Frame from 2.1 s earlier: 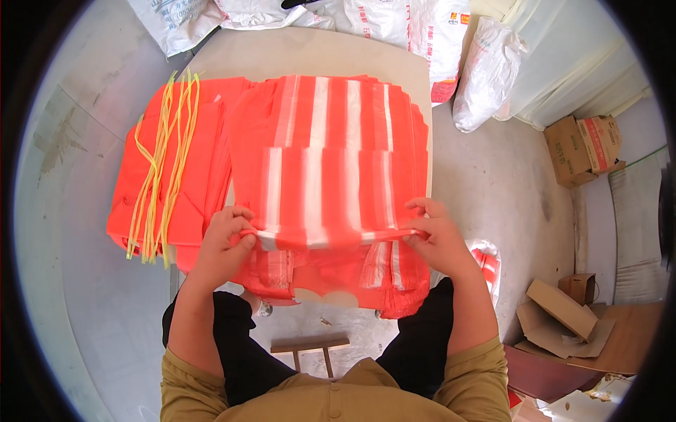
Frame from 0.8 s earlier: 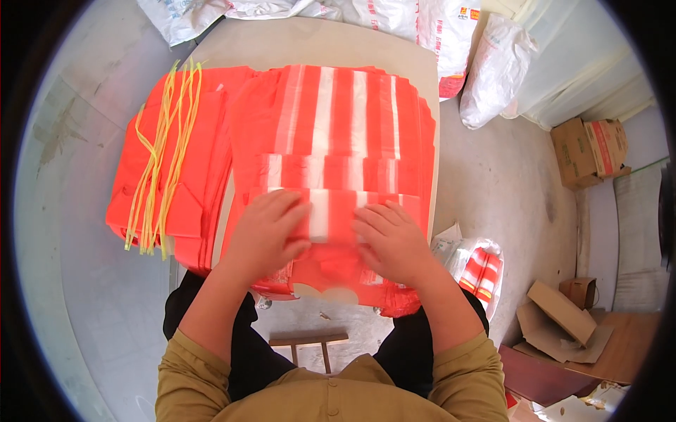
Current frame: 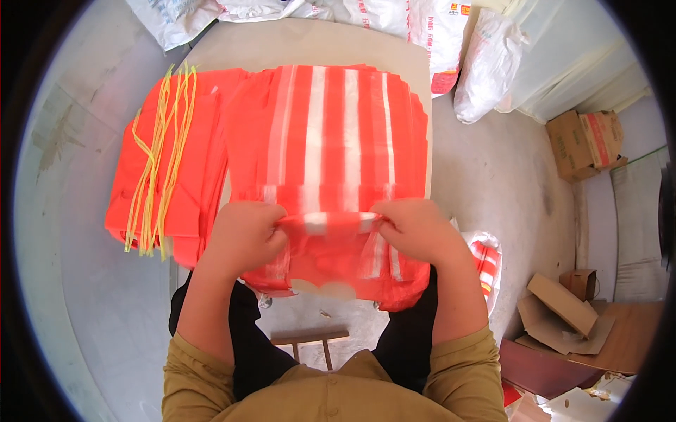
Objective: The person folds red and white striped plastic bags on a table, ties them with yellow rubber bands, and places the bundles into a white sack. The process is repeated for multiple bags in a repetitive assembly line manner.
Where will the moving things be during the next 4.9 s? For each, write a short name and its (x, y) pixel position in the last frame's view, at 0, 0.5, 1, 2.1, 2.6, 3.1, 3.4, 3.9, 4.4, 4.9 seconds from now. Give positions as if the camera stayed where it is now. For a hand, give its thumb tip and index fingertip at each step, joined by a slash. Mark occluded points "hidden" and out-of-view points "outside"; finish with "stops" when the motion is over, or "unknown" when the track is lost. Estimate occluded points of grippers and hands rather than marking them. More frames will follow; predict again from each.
folded red and white striped bag bundle: (331, 211) (332, 203) (337, 200) (359, 210) (362, 206) (359, 200) (355, 200) (359, 208) (358, 209) (363, 215)
left hand: (270, 231)/(277, 217) (308, 224)/(323, 192) (313, 221)/(319, 190) (332, 255)/(330, 212) (362, 248)/(356, 196) (355, 249)/(369, 217) (357, 256)/(372, 224) (354, 260)/(371, 224) (355, 279)/(371, 245) (348, 299)/(366, 264)
right hand: (387, 223)/(377, 211) (355, 220)/(338, 192) (337, 214)/(326, 187) (382, 187)/(391, 166) (375, 181)/(385, 156) (373, 165)/(361, 156) (372, 132)/(360, 128) (349, 188)/(346, 158) (348, 165)/(356, 134) (354, 162)/(364, 131)

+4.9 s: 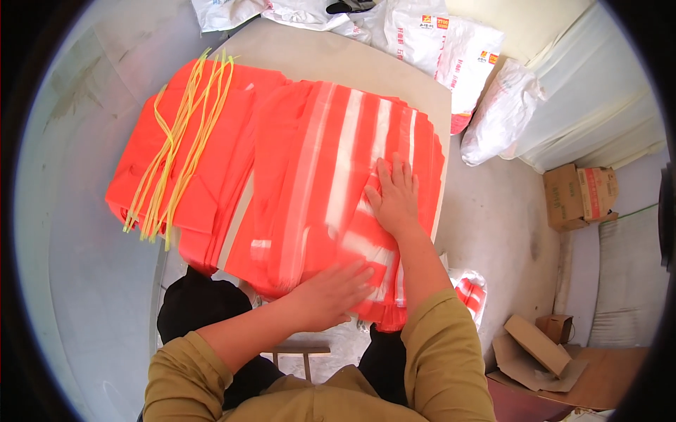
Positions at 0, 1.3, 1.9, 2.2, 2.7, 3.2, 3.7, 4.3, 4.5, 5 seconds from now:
folded red and white striped bag bundle: (374, 241) (368, 234) (367, 240) (371, 242) (394, 245) (384, 246) stops
yellow band: hidden hidden hidden (182, 172) (351, 184) (356, 205) (358, 197) (321, 222) (322, 221) (356, 231)
left hand: (349, 317)/(371, 287) (341, 319)/(360, 288) (189, 187)/(186, 183) (187, 177)/(190, 175) (373, 235)/(384, 242) (383, 257)/(382, 234) (381, 270)/(377, 240) (359, 252)/(361, 220) (358, 248)/(363, 231) (332, 225)/(333, 223)
right hand: (372, 189)/(386, 161) (364, 242)/(406, 201) (369, 240)/(409, 196) (376, 239)/(411, 200) (409, 229)/(432, 201) (413, 257)/(424, 230) (419, 271)/(418, 266) (436, 270)/(435, 265) (438, 275)/(439, 277) (449, 262)/(442, 276)

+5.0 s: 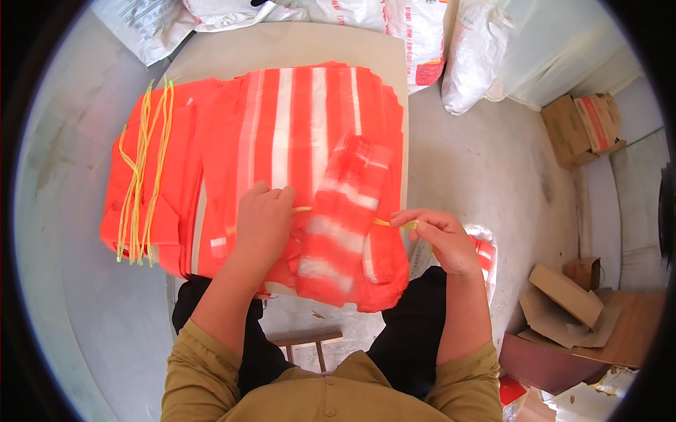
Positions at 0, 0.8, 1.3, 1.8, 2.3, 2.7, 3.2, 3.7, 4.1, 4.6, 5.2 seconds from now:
yellow band: (303, 209) (355, 208) (344, 209) (339, 205) (334, 204) (340, 204) (336, 208) (338, 210) (334, 209) (327, 206) (339, 209)
left hand: (287, 209)/(285, 206) (321, 212)/(322, 207) (334, 214)/(342, 209) (336, 207)/(340, 205) (332, 202)/(337, 204) (332, 202)/(337, 206) (310, 195)/(308, 199) (308, 198)/(307, 199) (308, 200)/(305, 202) (324, 211)/(320, 211) (328, 217)/(331, 206)
right hand: (417, 223)/(412, 240) (387, 194)/(357, 190) (372, 193)/(324, 192) (368, 214)/(368, 186) (352, 214)/(346, 202) (347, 216)/(343, 208) (375, 218)/(373, 219) (384, 213)/(385, 221) (361, 202)/(358, 216) (338, 212)/(341, 215) (334, 211)/(332, 211)

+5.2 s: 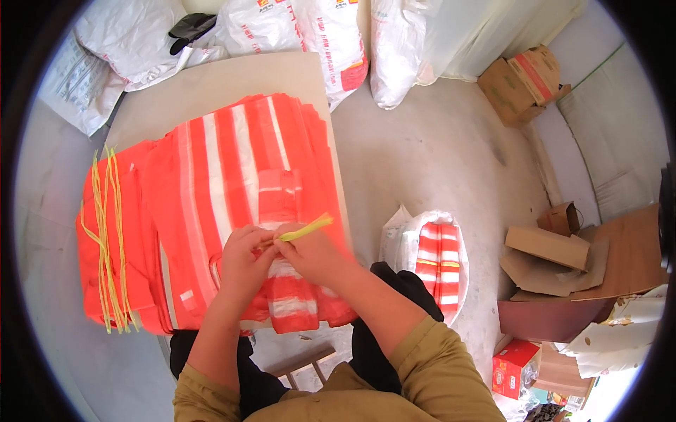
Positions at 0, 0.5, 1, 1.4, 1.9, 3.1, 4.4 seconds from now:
folded red and white striped bag bundle: (285, 253) (287, 256) (288, 254) (288, 257) (289, 256) (269, 251) (292, 243)
yellow band: (283, 237) (275, 236) (280, 237) (279, 239) (281, 230) (255, 237) (292, 225)
left hand: (275, 248)/(275, 236) (275, 241)/(274, 242) (277, 248)/(274, 245) (274, 246)/(273, 243) (272, 244)/(273, 242) (248, 246)/(264, 240) (289, 271)/(284, 245)
right hand: (279, 241)/(279, 241) (286, 243)/(284, 237) (286, 242)/(279, 236) (287, 243)/(279, 233) (286, 249)/(281, 246) (296, 237)/(296, 207) (303, 222)/(317, 191)

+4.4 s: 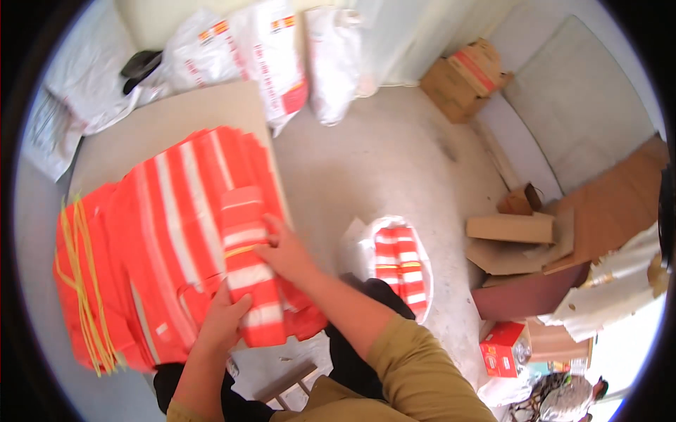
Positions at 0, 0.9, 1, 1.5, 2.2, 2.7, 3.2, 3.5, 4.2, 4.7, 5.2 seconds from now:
folded red and white striped bag bundle: (250, 268) (245, 262) (244, 263) (323, 216) (384, 271) (382, 268) (382, 268) (382, 268) (379, 270) (386, 267) (380, 260)
yellow band: (245, 250) (245, 243) (245, 244) (330, 180) (387, 265) stops
left hand: (251, 295)/(243, 271) (250, 297)/(238, 271) (251, 297)/(239, 270) (280, 321)/(269, 280) (261, 300)/(263, 273) (256, 296)/(266, 277) (254, 298)/(266, 278) (254, 302)/(268, 283) (247, 301)/(264, 289) (245, 304)/(264, 287) (261, 305)/(274, 284)
right hand: (256, 247)/(266, 216) (247, 265)/(262, 223) (248, 273)/(259, 226) (339, 220)/(357, 173) (390, 294)/(398, 274) (374, 297)/(371, 286) (376, 306)/(373, 302) (384, 270)/(381, 261) (363, 250)/(368, 241) (382, 299)/(377, 285) (384, 301)/(378, 287)

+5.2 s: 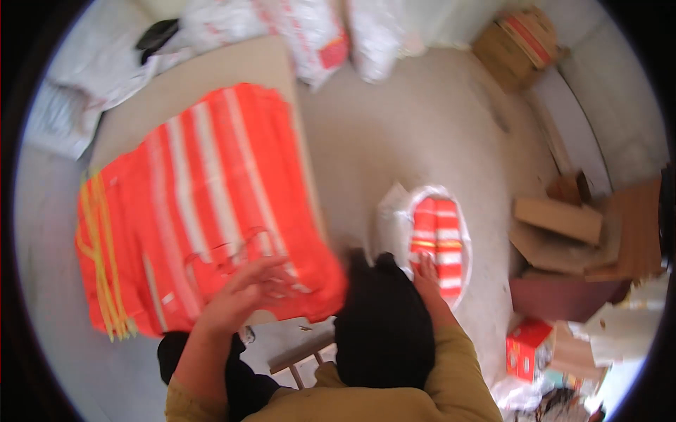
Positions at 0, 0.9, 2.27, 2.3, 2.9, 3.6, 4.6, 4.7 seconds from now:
flat red and white striped bags: (232, 195) (219, 204) (217, 197) (217, 197) (214, 197) (213, 198) (216, 202) (217, 204)
left hand: (261, 286)/(285, 258) (219, 274)/(217, 261) (223, 259)/(223, 235) (224, 259)/(223, 235) (216, 252)/(221, 236) (158, 247)/(167, 234) (218, 271)/(215, 258) (221, 273)/(217, 260)
right hand: (417, 278)/(412, 261) (252, 248)/(235, 242) (235, 229)/(230, 232) (235, 229)/(229, 232) (233, 249)/(217, 230) (232, 210)/(241, 227) (246, 254)/(240, 245) (247, 264)/(240, 254)

